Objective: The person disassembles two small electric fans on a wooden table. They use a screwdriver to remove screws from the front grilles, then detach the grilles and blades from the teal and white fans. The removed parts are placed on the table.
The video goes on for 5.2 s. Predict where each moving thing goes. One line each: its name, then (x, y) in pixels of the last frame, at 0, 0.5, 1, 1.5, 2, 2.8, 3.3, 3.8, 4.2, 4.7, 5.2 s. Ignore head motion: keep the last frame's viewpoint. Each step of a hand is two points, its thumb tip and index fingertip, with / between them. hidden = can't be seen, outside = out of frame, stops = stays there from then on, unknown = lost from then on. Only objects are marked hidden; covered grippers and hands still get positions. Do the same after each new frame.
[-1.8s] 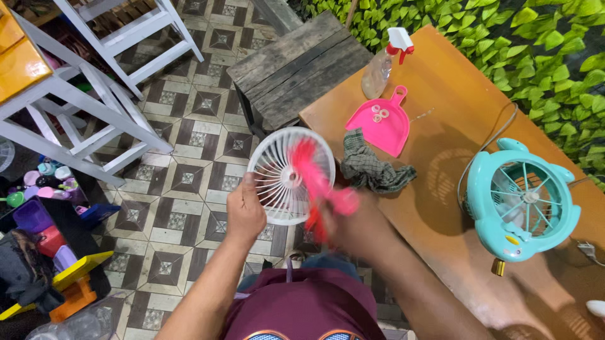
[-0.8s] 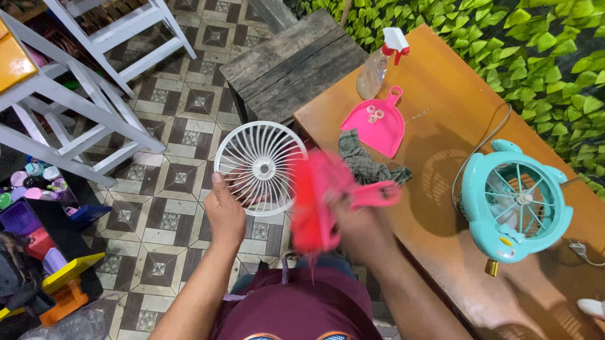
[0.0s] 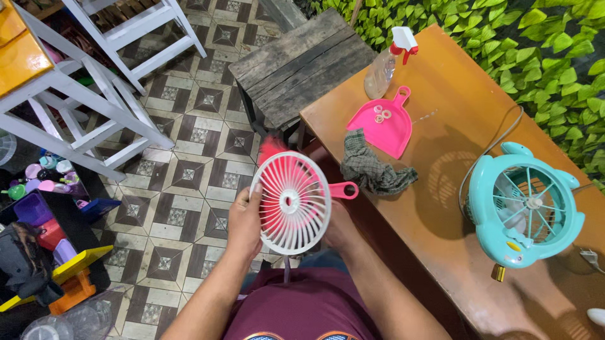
white round fan grille: (289, 201) (265, 204) (288, 186) (270, 175) (283, 173) (277, 175) (267, 173) (280, 195) (277, 178) (280, 162) (281, 166)
pink hand brush with red bristles: (295, 193) (309, 182) (317, 183) (315, 199) (275, 228) (321, 188) (303, 209) (321, 171) (315, 173) (312, 180) (335, 170)
left hand: (257, 186)/(268, 190) (274, 208)/(275, 237) (255, 177)/(260, 171) (233, 172)/(243, 170) (241, 170)/(253, 171) (223, 170)/(244, 175) (222, 168)/(242, 175) (242, 174)/(256, 184) (234, 173)/(251, 176) (249, 181)/(255, 170) (247, 187)/(253, 179)
right hand: (309, 203)/(300, 197) (316, 185)/(306, 173) (331, 172)/(322, 180) (326, 193)/(324, 198) (294, 213)/(297, 221) (325, 204)/(318, 212) (307, 215)/(311, 213) (329, 185)/(331, 177) (318, 184)/(318, 185) (326, 187)/(328, 181) (346, 171)/(345, 177)

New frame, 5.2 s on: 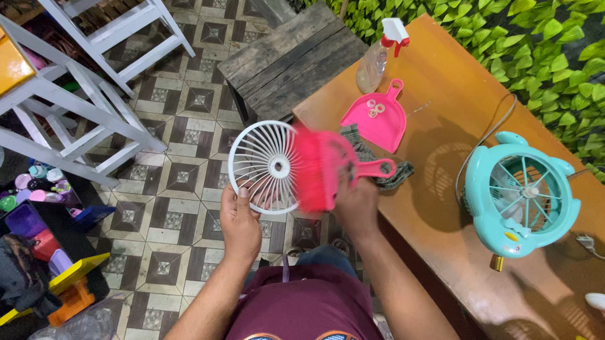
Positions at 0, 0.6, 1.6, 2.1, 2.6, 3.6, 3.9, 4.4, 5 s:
white round fan grille: (276, 167) (300, 193) (313, 210) (308, 209) (412, 193) (365, 212) (410, 231) (452, 232) (479, 248)
pink hand brush with red bristles: (331, 170) (340, 169) (313, 198) (290, 205) (272, 196) (345, 230) (394, 255) (482, 260) (527, 255)
left hand: (242, 191)/(248, 182) (266, 196)/(279, 189) (267, 196)/(280, 195) (270, 196)/(273, 206) (255, 180)/(238, 197) (325, 202)/(335, 201) (371, 216)/(380, 219) (413, 223)/(415, 216) (452, 226)/(461, 230)
right hand: (341, 170)/(341, 176) (338, 175)/(341, 176) (339, 201)/(329, 187) (358, 209)/(340, 200) (425, 217)/(433, 201) (402, 254)/(397, 239) (405, 283)/(406, 253) (495, 287)/(507, 265) (545, 279)/(567, 266)

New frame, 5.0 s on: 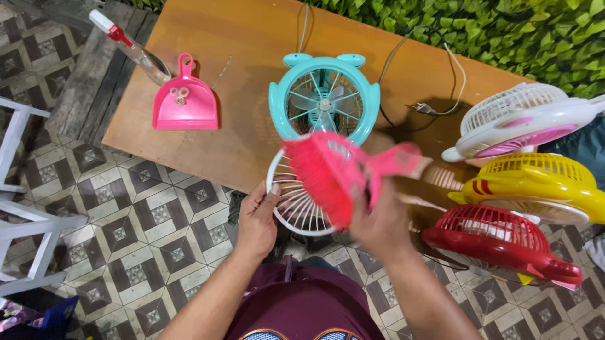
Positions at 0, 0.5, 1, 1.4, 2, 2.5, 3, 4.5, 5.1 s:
white round fan grille: (310, 189) (299, 170) (305, 167) (317, 177) (292, 169) (255, 162) (273, 187) (331, 113) (331, 109)
pink hand brush with red bristles: (340, 175) (364, 197) (364, 193) (351, 195) (357, 189) (431, 215) (404, 179) (408, 194) (408, 194)
teal penguin-shaped fan: (324, 105) (324, 105) (324, 105) (324, 105) (324, 105) (324, 105) (324, 105) (325, 118) (327, 121)
left hand: (275, 188)/(289, 183) (256, 176)/(269, 169) (266, 182)/(275, 170) (281, 187)/(291, 179) (251, 181)/(262, 172) (212, 178)/(224, 166) (233, 195)/(245, 186) (296, 122)/(290, 105) (296, 123)/(286, 99)
right hand: (361, 186)/(374, 163) (370, 214)/(385, 191) (372, 213)/(379, 202) (352, 213)/(360, 199) (363, 200)/(371, 190) (427, 224)/(439, 212) (399, 188)/(393, 188) (333, 138)/(357, 106) (336, 135)/(356, 104)

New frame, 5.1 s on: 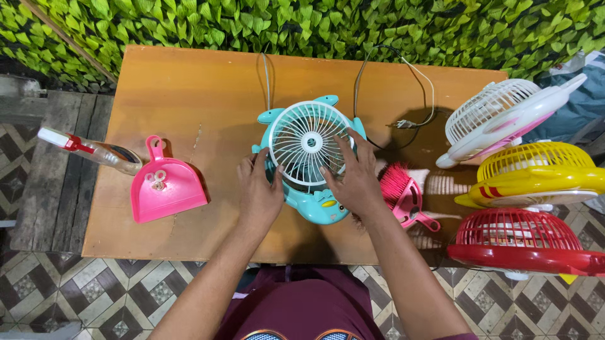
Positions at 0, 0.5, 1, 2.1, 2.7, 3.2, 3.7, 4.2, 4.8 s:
pink dustpan: (167, 187) (167, 187) (167, 187) (167, 187) (167, 187) (154, 187) (151, 192) (172, 188) (172, 188)
small white plastic ring: (160, 176) (160, 176) (160, 176) (160, 176) (160, 176) (160, 176) (145, 181) (176, 205) (311, 160)
left hand: (280, 170)/(265, 149) (283, 169)/(271, 152) (283, 168)/(269, 146) (289, 176)/(273, 151) (199, 193)/(191, 181) (158, 208)/(142, 200) (163, 224)/(145, 214) (181, 224)/(165, 211) (276, 190)/(273, 166)
right hand: (324, 172)/(336, 138) (326, 175)/(339, 138) (325, 176)/(338, 140) (326, 173)/(336, 141) (348, 222)/(351, 215) (190, 211)/(185, 191) (181, 199)/(152, 178) (186, 213)/(182, 203) (313, 170)/(318, 151)

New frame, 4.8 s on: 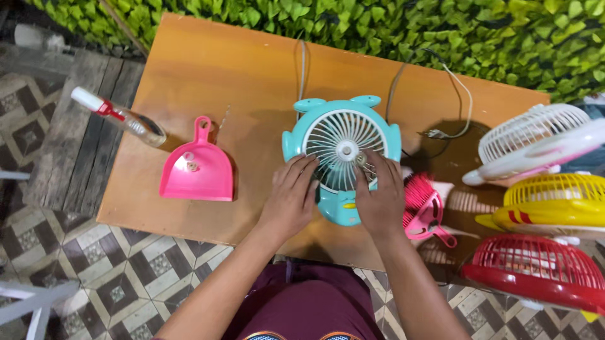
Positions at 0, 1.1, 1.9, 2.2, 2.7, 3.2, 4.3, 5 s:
small white plastic ring: (360, 159) (344, 144) (347, 144) (347, 144) (348, 146) (348, 146) hidden hidden
small white cap with screw: (192, 166) (192, 166) (192, 166) (192, 166) (192, 166) (192, 166) (337, 150) (339, 142)
left hand: (315, 185)/(316, 160) (331, 169)/(340, 143) (328, 174)/(342, 145) (327, 175)/(341, 144) (286, 166)/(289, 138) (198, 170)/(183, 164) (345, 160)/(338, 142) (338, 151)/(339, 137)
right hand: (357, 170)/(366, 150) (349, 157)/(349, 147) (350, 158)/(352, 146) (351, 160)/(350, 146) (351, 163)/(360, 146) (350, 187)/(354, 172) (351, 157)/(349, 148) (351, 140)/(347, 134)

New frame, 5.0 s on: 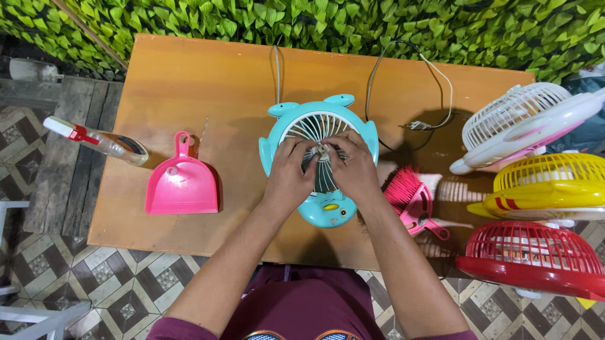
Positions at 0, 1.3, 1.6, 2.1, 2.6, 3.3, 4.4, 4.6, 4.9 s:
yellow and black screwdriver: hidden hidden (362, 205) (365, 209) (374, 206) (415, 129) (364, 122) (363, 123) (336, 130)
right hand: (327, 147)/(323, 142) (325, 160)/(325, 141) (378, 183)/(383, 177) (368, 222)/(378, 204) (366, 211)/(378, 204) (416, 126)/(410, 123) (363, 122)/(361, 123) (361, 122)/(360, 123) (327, 136)/(340, 127)

